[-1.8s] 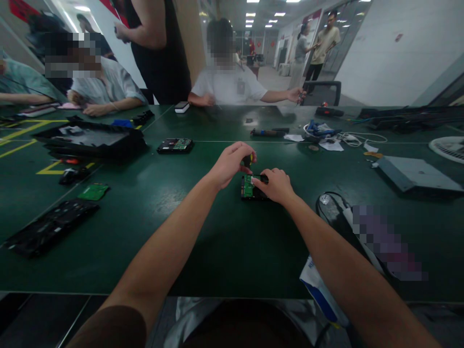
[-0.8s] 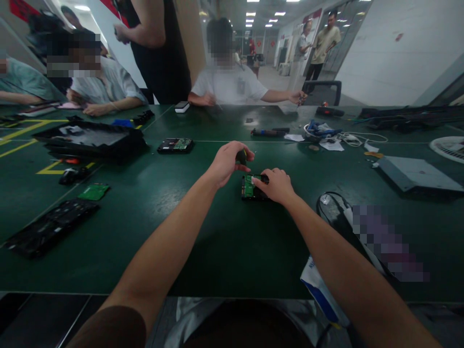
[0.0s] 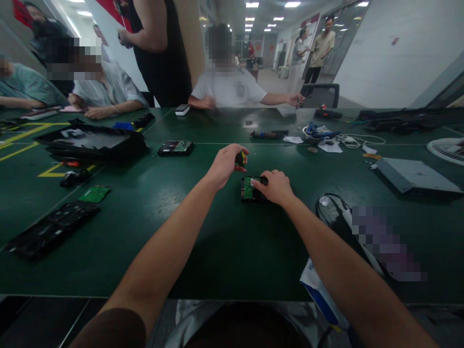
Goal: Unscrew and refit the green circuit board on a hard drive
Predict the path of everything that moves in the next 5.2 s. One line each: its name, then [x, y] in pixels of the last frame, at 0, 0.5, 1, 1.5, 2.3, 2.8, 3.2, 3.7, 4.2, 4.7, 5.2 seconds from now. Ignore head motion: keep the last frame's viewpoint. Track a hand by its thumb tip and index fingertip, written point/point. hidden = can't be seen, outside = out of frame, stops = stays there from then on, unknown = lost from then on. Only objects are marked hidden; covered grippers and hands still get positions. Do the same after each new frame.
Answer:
left hand: [242, 148]/[248, 153] [248, 148]/[251, 153] [250, 148]/[255, 154] [250, 144]/[255, 151] [248, 144]/[252, 153] [246, 143]/[251, 152] [245, 143]/[250, 150] [248, 144]/[254, 151] [251, 145]/[255, 155] stops

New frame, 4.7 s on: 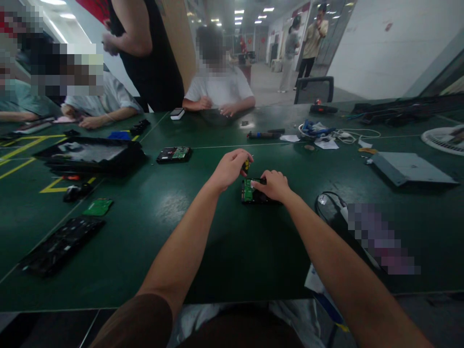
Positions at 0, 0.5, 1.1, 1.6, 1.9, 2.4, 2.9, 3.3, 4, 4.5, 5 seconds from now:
black and yellow screwdriver: [246, 167] [247, 165] [244, 164] [241, 165] [241, 166] [244, 167] [240, 166] [237, 164] [239, 165] stops
left hand: [249, 153]/[253, 162] [249, 154]/[254, 163] [247, 154]/[250, 159] [245, 153]/[246, 155] [244, 154]/[249, 158] [247, 156]/[253, 161] [243, 154]/[248, 158] [239, 152]/[244, 156] [241, 152]/[245, 156] stops

